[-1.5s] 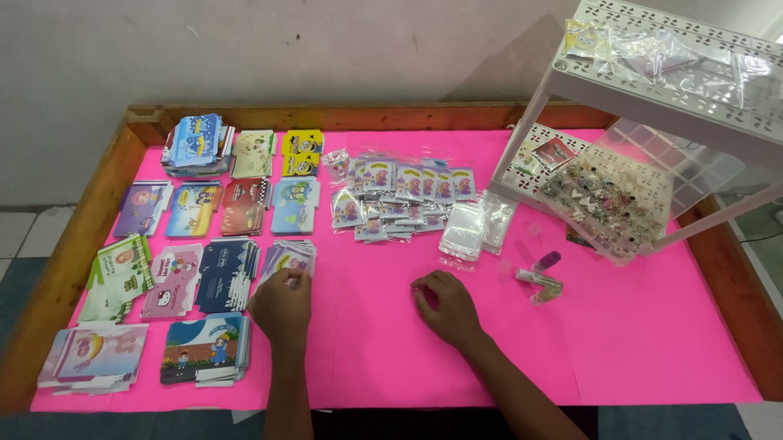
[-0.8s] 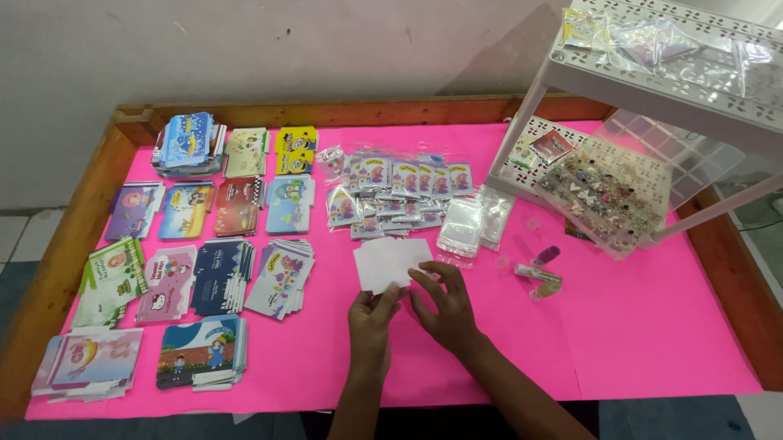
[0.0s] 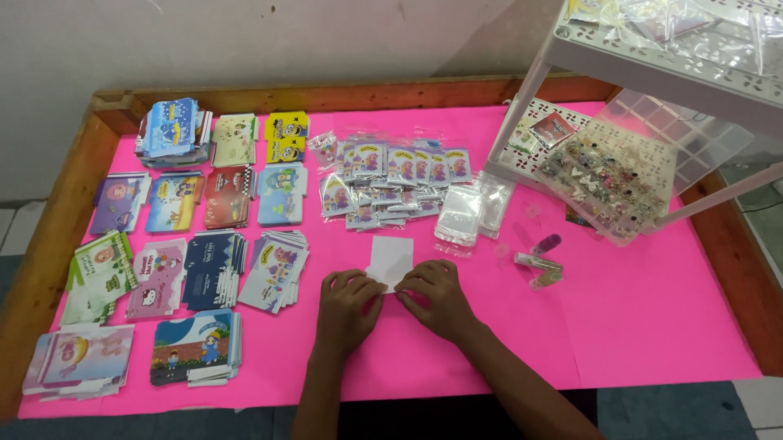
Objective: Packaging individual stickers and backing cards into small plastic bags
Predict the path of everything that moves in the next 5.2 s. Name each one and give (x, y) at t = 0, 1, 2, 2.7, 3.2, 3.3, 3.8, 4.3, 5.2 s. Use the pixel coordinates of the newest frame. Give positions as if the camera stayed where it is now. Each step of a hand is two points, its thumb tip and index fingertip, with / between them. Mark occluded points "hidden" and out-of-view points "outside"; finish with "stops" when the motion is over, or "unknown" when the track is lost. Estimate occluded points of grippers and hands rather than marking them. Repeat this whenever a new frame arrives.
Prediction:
left hand: (380, 294)/(385, 290) (387, 304)/(386, 299) (386, 303)/(386, 291) (402, 303)/(385, 287) (387, 308)/(384, 290) (384, 310)/(383, 291) (387, 312)/(387, 308) (391, 314)/(379, 290) (384, 302)/(377, 304)
right hand: (400, 294)/(399, 290) (399, 302)/(399, 294) (397, 304)/(399, 292) (409, 305)/(405, 296) (410, 305)/(408, 298) (410, 305)/(408, 298) (425, 302)/(397, 291) (407, 290)/(405, 290) (397, 302)/(398, 298)

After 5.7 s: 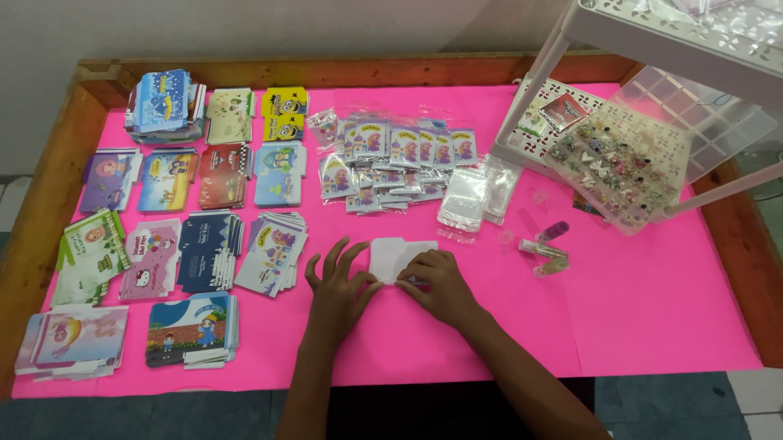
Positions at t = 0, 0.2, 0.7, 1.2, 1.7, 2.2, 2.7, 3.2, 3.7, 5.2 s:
left hand: (383, 282)/(371, 282) (382, 281)/(372, 275) (387, 277)/(369, 244) (370, 267)/(369, 249) (375, 276)/(372, 261) (397, 281)/(362, 239) (396, 279)/(360, 239) (380, 277)/(362, 243) (370, 268)/(370, 257) (387, 286)/(372, 266)
right hand: (399, 284)/(400, 281) (398, 283)/(401, 277) (399, 282)/(401, 276) (403, 283)/(403, 276) (403, 283)/(402, 276) (402, 282)/(402, 276) (402, 282)/(401, 276) (403, 282)/(402, 276) (395, 281)/(401, 274) (421, 265)/(434, 253)

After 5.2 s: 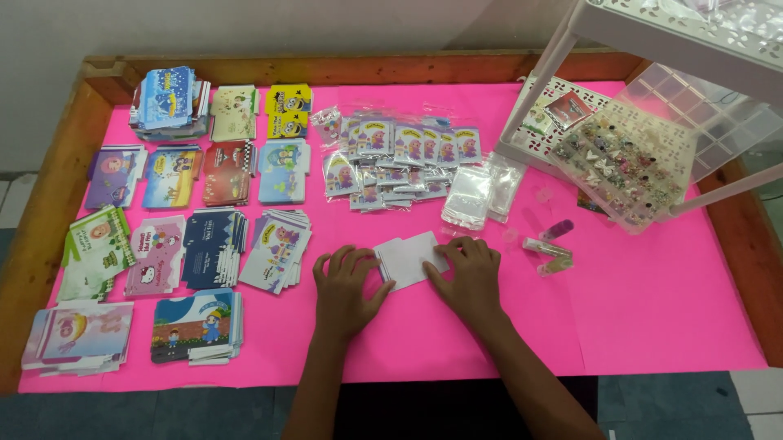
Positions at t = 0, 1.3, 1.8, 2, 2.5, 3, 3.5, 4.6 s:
purple cartoon card with white back: (410, 259) (399, 264) (393, 265) stops
left hand: (391, 283)/(376, 264) (397, 287)/(390, 261) (378, 280)/(378, 276) (380, 279)/(379, 276) (373, 276)/(374, 271) (378, 276)/(378, 272) (377, 276)/(379, 273) (391, 282)/(378, 273)
right hand: (425, 263)/(438, 251) (420, 267)/(421, 244) (403, 291)/(397, 269) (403, 292)/(398, 266) (402, 296)/(395, 281) (401, 295)/(395, 284) (399, 298)/(392, 286) (407, 283)/(405, 273)

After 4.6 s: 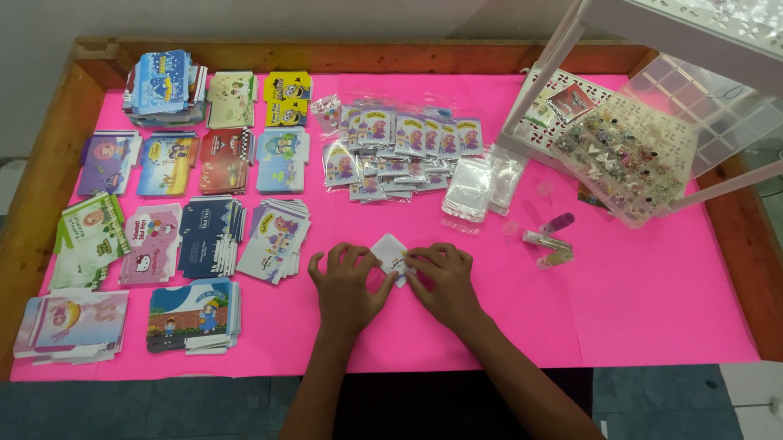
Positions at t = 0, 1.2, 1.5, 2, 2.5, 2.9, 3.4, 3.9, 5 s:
purple cartoon card with white back: (391, 258) (395, 258) (394, 257) (399, 260) (395, 259) (394, 261) (406, 257) stops
yellowish glue tube: (555, 258) (555, 258) (555, 258) (555, 258) (555, 258) (555, 258) (555, 258) (541, 263) (421, 276)
left hand: (390, 273)/(378, 264) (396, 274)/(388, 239) (404, 272)/(411, 248) (405, 280)/(404, 244) (404, 279)/(391, 235) (371, 280)/(395, 259) (396, 250)/(396, 244) (395, 251)/(397, 239) (397, 252)/(393, 249)
right hand: (407, 275)/(405, 264) (414, 299)/(413, 265) (416, 299)/(411, 265) (418, 302)/(408, 272) (404, 263)/(410, 250) (412, 257)/(410, 246) (558, 271)/(599, 275) (539, 272)/(557, 266) (411, 284)/(416, 269)

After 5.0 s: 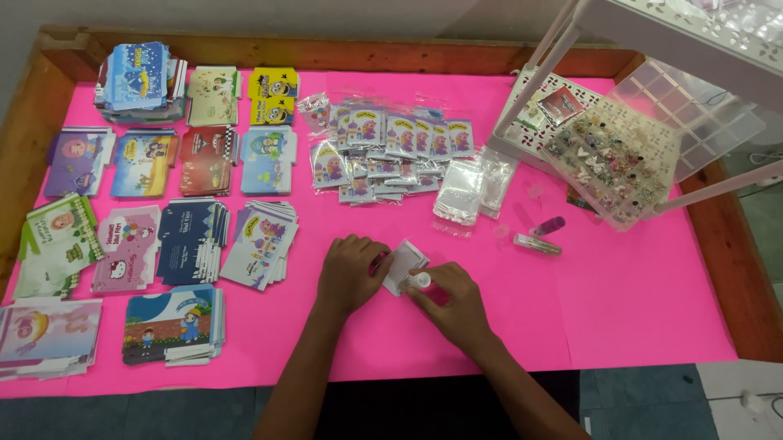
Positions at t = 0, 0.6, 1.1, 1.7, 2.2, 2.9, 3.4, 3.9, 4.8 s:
yellowish glue tube: (416, 282) (429, 268) (451, 261) (430, 262) (432, 259) (546, 265) (553, 264) stops
left hand: (390, 257)/(387, 254) (389, 256)/(386, 253) (388, 260)/(389, 257) (389, 261)/(389, 256) (388, 260)/(389, 255) (387, 261)/(387, 255) (395, 271)/(392, 254) (382, 257)/(394, 268) (387, 292)/(383, 269)
right hand: (406, 291)/(410, 275) (419, 276)/(424, 263) (445, 267)/(450, 253) (423, 272)/(430, 257) (426, 270)/(430, 254) (532, 275)/(541, 263) (537, 270)/(554, 261) (525, 310)/(571, 285) (410, 291)/(404, 263)

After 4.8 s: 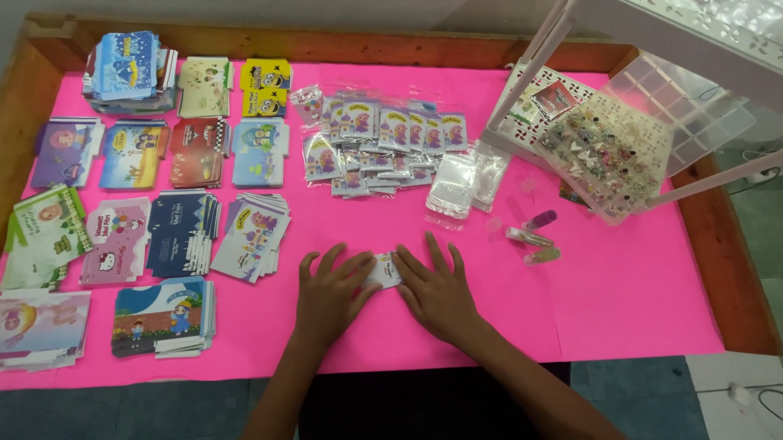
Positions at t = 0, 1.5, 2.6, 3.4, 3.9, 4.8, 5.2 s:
purple cartoon card with white back: (384, 270) (374, 253) (377, 262) stops
left hand: (376, 285)/(373, 261) (372, 258)/(372, 260) (373, 265)/(373, 270) stops
right hand: (399, 284)/(394, 255) (373, 293)/(383, 265) (435, 227)/(438, 209) (440, 224)/(442, 222) (438, 235)/(439, 231) (440, 235)/(438, 228) (442, 237)/(439, 242)

